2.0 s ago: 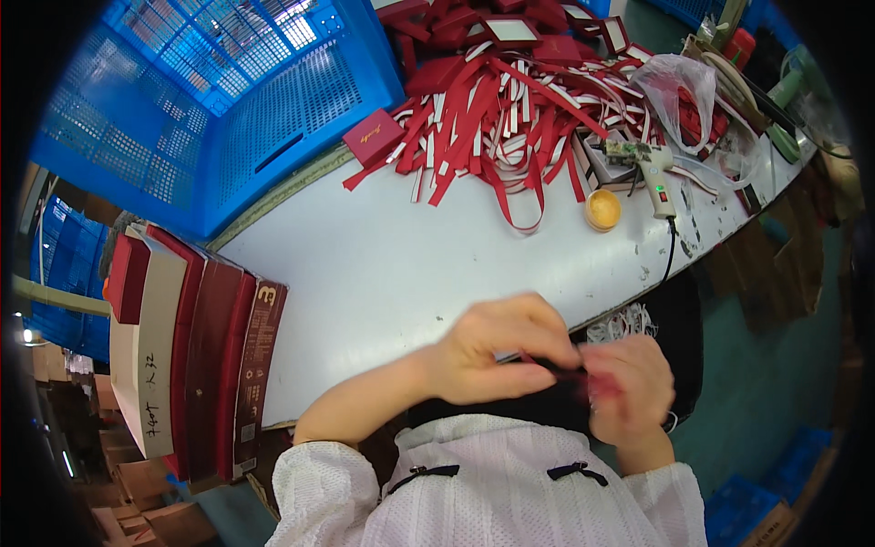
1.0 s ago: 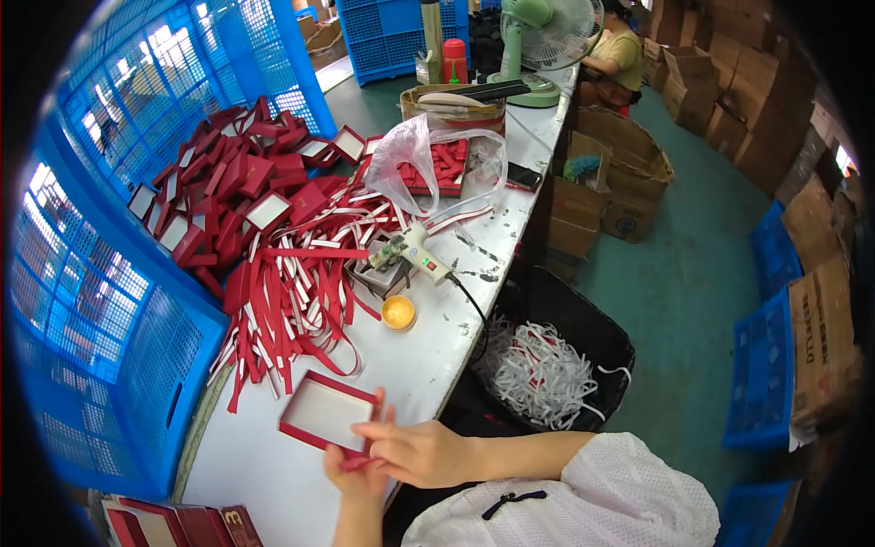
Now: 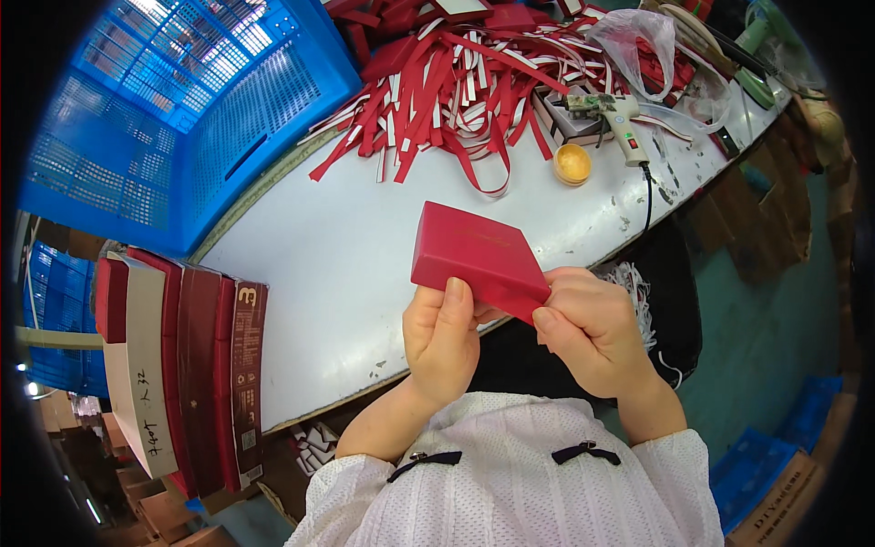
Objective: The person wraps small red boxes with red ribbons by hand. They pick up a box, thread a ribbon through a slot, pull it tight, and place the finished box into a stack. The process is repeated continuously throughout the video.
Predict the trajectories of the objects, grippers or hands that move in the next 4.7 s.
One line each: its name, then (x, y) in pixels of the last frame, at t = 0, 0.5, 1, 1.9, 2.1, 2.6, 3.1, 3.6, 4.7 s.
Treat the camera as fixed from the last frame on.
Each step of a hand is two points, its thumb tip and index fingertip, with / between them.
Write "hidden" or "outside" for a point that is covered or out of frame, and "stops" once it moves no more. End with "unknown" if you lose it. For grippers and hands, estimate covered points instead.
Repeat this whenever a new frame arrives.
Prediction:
red jewelry box lid with gold lettering: (477, 257) (472, 255) (455, 252) (473, 243) (488, 250) (490, 225) (508, 234) (513, 256) (445, 309)
red ribbon strip: (526, 304) (518, 315) (508, 299) (505, 286) (501, 283) (510, 282) (521, 275) (569, 301) hidden
left hand: (450, 283)/(482, 258) (480, 300)/(478, 270) (445, 272)/(454, 249) (401, 249)/(434, 226) (401, 250)/(436, 237) (430, 245)/(460, 221) (421, 246)/(459, 232) (440, 251)/(487, 241) (415, 293)/(431, 267)
right hand: (539, 317)/(555, 330) (534, 330)/(552, 340) (547, 301)/(552, 301) (568, 279)/(565, 259) (569, 271)/(563, 251) (562, 284)/(559, 264) (577, 256)/(579, 240) (590, 279)/(602, 242) (504, 287)/(512, 305)

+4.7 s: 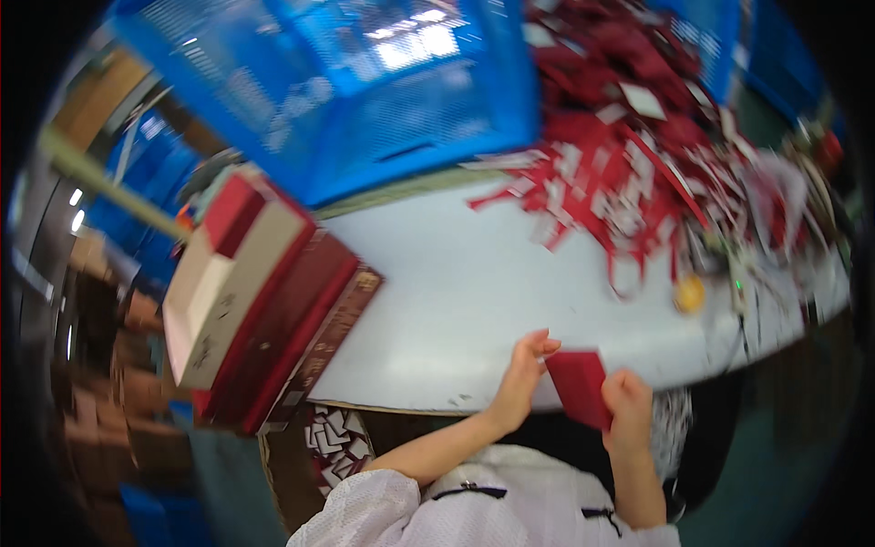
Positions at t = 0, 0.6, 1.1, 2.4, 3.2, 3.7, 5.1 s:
red jewelry box lid with gold lettering: (580, 387) (154, 199) (234, 200) hidden hidden hidden hidden
stack of cardboard trays with red boxes: (262, 304) (262, 304) (262, 304) (262, 304) (262, 304) (253, 310) (324, 281)
left hand: (532, 355)/(548, 336) (128, 229)/(140, 215) (208, 199)/(227, 202) unknown
right hand: (604, 380)/(604, 397) (562, 380)/(558, 377) (568, 379)/(566, 379) (536, 395)/(532, 395) (435, 301)/(437, 269) (369, 251)/(372, 247) (394, 304)/(417, 283)

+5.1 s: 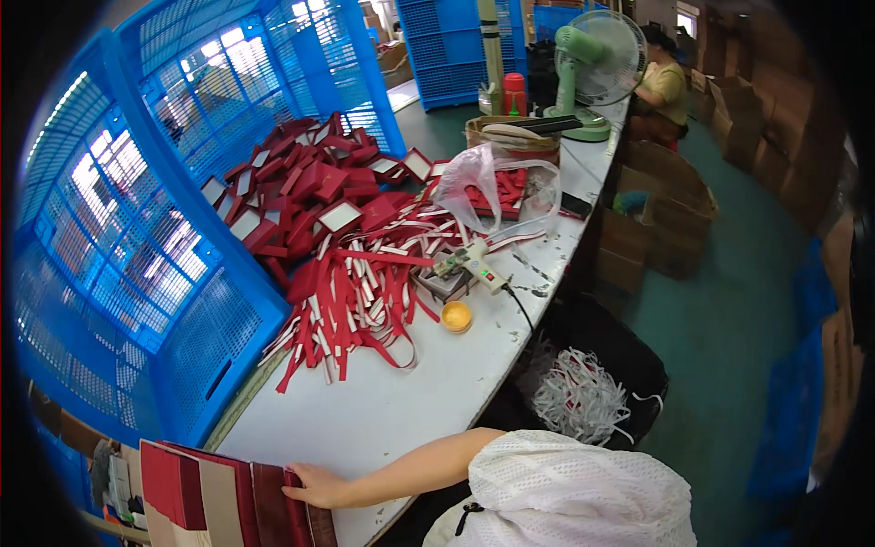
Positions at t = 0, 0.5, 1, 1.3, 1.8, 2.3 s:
stack of cardboard trays with red boxes: (232, 503) (233, 496) (234, 490) (244, 478) (273, 459) (289, 431)
right hand: (286, 488)/(291, 465) (284, 484)/(290, 461) (288, 472)/(294, 449) (304, 448)/(311, 429) (378, 370)/(373, 365) (426, 324)/(419, 309)

